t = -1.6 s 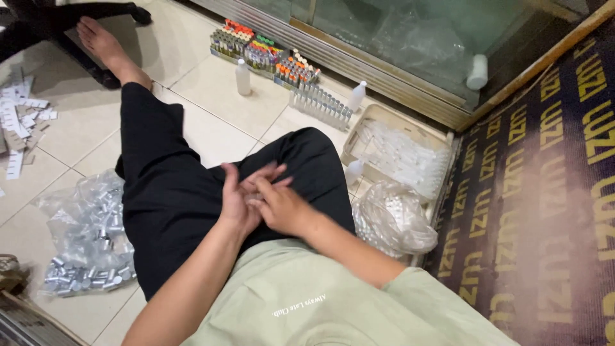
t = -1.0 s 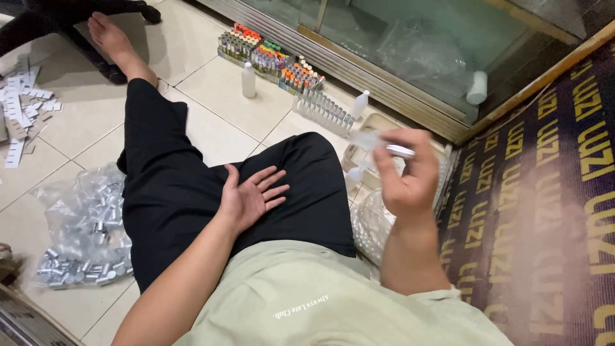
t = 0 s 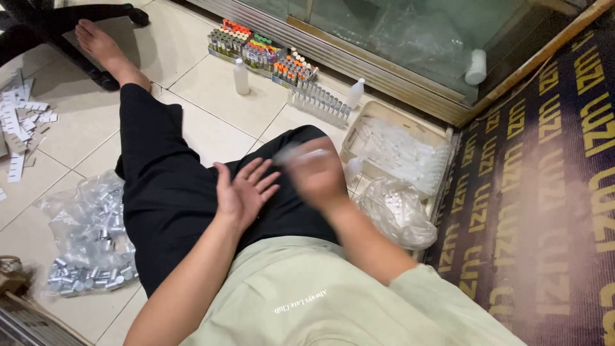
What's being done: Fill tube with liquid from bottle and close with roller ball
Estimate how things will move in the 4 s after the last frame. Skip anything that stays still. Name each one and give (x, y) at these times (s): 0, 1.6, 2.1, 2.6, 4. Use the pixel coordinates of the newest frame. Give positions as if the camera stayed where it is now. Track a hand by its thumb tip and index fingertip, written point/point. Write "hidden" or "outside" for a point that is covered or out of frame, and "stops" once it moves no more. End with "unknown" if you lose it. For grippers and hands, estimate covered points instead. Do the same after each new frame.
small clear roller tube: (293, 157) (428, 118) (317, 157) (264, 179) (272, 174)
silver tube cap: (314, 154) (463, 131) (336, 149) (283, 175) (284, 172)
left hand: (214, 164)/(260, 161) (196, 152)/(242, 151) (210, 151)/(263, 152) (216, 139)/(274, 140) (226, 135)/(285, 132)
right hand: (314, 160)/(316, 151) (436, 118)/(450, 115) (321, 151)/(325, 144) (273, 175)/(272, 172) (259, 180)/(269, 171)

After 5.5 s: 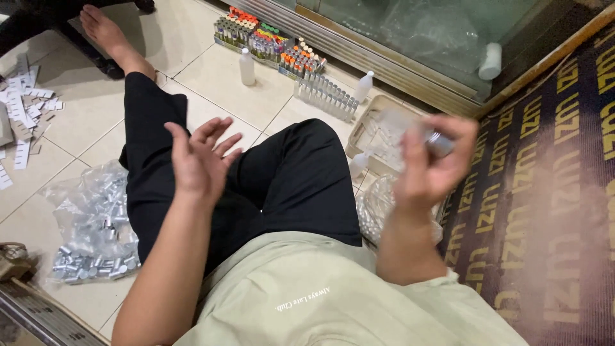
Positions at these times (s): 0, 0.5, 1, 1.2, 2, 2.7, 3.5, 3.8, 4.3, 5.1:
small clear roller tube: (411, 131) (306, 190) (270, 173) (282, 200) (262, 165) hidden hidden (283, 184) (414, 101) (408, 90)
silver tube cap: (439, 143) (313, 185) (286, 172) (290, 193) (283, 163) hidden hidden (295, 176) (338, 155) (440, 105)
left hand: (167, 126)/(222, 121) (196, 139)/(247, 145) (238, 130)/(292, 139) (235, 147)/(272, 158) (224, 113)/(285, 114) (148, 97)/(210, 86) (149, 99)/(203, 90) (222, 138)/(259, 148) (129, 107)/(181, 101) (119, 108)/(175, 101)
right hand: (403, 132)/(415, 122) (303, 190)/(304, 180) (262, 175)/(269, 167) (283, 201)/(286, 193) (267, 165)/(271, 158) (388, 150)/(400, 144) (381, 132)/(388, 114) (281, 185)/(283, 180) (400, 103)/(401, 101) (388, 95)/(393, 88)

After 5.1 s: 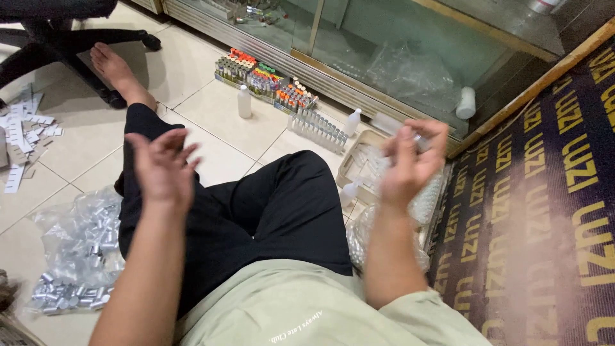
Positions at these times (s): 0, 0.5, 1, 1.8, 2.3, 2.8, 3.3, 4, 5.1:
small clear roller tube: (392, 128) (310, 208) (265, 183) (266, 187) (398, 155) (286, 218) (329, 191) (410, 139) (269, 199)
silver tube cap: (420, 141) (318, 203) (281, 181) (279, 184) (410, 156) (294, 210) (342, 192) (438, 154) (285, 189)
left hand: (129, 138)/(180, 132) (170, 164)/(212, 168) (238, 145)/(282, 156) (226, 140)/(270, 151) (141, 153)/(184, 149) (222, 167)/(259, 178) (169, 142)/(203, 143) (126, 148)/(168, 143) (237, 154)/(268, 161)
right hand: (375, 131)/(380, 126) (309, 206)/(308, 200) (259, 183)/(264, 178) (258, 192)/(265, 183) (384, 157)/(389, 149) (285, 218)/(286, 213) (386, 144)/(395, 143) (378, 149)/(387, 142) (275, 192)/(276, 189)

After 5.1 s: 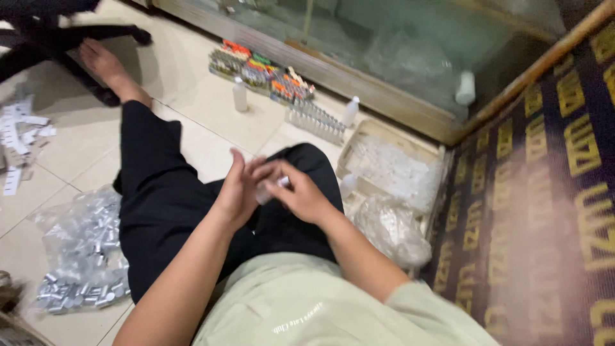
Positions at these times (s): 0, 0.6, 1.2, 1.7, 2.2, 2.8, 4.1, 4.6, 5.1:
small clear roller tube: (266, 192) (320, 169) (381, 143) (281, 216) (326, 183) (390, 136) (278, 213) (408, 126) (307, 209)
silver tube cap: (283, 182) (334, 163) (394, 142) (286, 210) (334, 180) (405, 136) hidden (435, 143) (344, 167)
left hand: (231, 148)/(264, 153) (173, 137)/(220, 129) (134, 150)/(170, 144) (225, 157)/(261, 166) (191, 143)/(215, 139) (139, 148)/(175, 143) (232, 165)/(274, 173) (138, 142)/(178, 137) (202, 160)/(239, 166)
right hand: (272, 185)/(274, 182) (315, 169)/(321, 156) (372, 146)/(376, 138) (279, 217)/(277, 207) (337, 158)/(346, 147) (385, 140)/(388, 130) (276, 218)/(276, 212) (383, 128)/(393, 123) (306, 207)/(301, 198)

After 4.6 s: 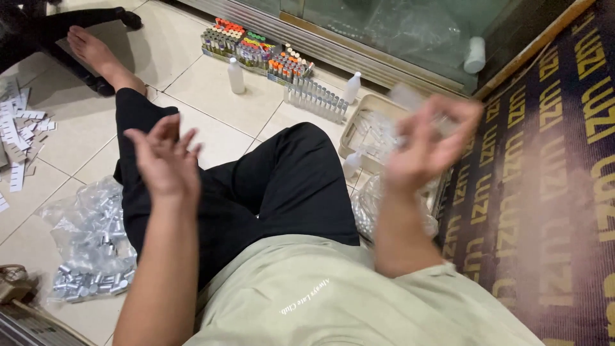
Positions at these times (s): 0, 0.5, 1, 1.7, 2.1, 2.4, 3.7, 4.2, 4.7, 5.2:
small clear roller tube: (415, 105) (310, 196) (259, 173) (274, 153) (340, 158) (314, 135) (373, 114) (309, 178) (263, 172) (422, 93)
silver tube cap: (444, 123) (348, 152) (278, 173) (304, 154) (353, 154) (340, 140) (398, 114) (334, 145) (282, 170) (449, 107)
left hand: (132, 133)/(174, 127) (202, 150)/(240, 154) (218, 140)/(267, 131) (183, 127)/(214, 120) (140, 148)/(179, 141) (178, 128)/(221, 122) (156, 144)/(201, 138) (197, 154)/(239, 156) (229, 132)/(284, 137) (150, 131)/(201, 122)
right hand: (388, 109)/(398, 103) (309, 194)/(305, 185) (258, 180)/(263, 173) (319, 141)/(332, 134) (342, 159)/(338, 148) (352, 150)/(344, 134) (366, 120)/(373, 109) (309, 181)/(303, 170) (268, 178)/(273, 171) (390, 104)/(400, 100)

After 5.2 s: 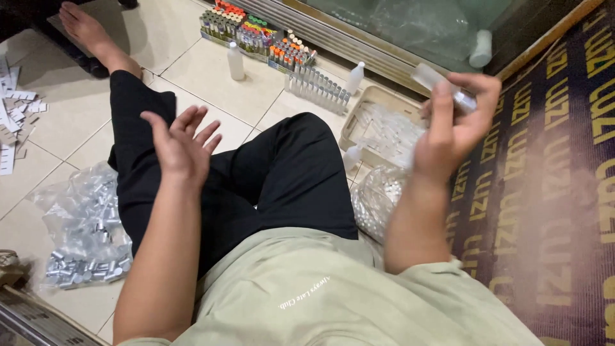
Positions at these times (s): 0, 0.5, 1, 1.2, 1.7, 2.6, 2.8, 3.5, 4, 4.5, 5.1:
small clear roller tube: (435, 84) (322, 165) (253, 174) (271, 184) (262, 172) (257, 170) (259, 170) (260, 175) (257, 172) (258, 172) (265, 175)
silver tube cap: (463, 100) (332, 157) (296, 171) (284, 176) (271, 166) (264, 164) (268, 163) (271, 168) (280, 159) hidden hidden
left hand: (146, 116)/(200, 108) (170, 141)/(218, 138) (204, 120)/(269, 123) (229, 144)/(257, 152) (259, 166)/(265, 176) (253, 163)/(261, 172) (256, 163)/(262, 171) (258, 164)/(261, 181) (256, 162)/(260, 181) (258, 162)/(263, 171) (266, 172)/(271, 173)
right hand: (401, 95)/(411, 90) (328, 163)/(320, 151) (249, 179)/(256, 167) (273, 183)/(273, 176) (261, 164)/(264, 165) (269, 179)/(259, 153) (264, 168)/(263, 151) (263, 165)/(262, 167) (275, 163)/(270, 157) (265, 162)/(261, 156) (265, 167)/(264, 161)

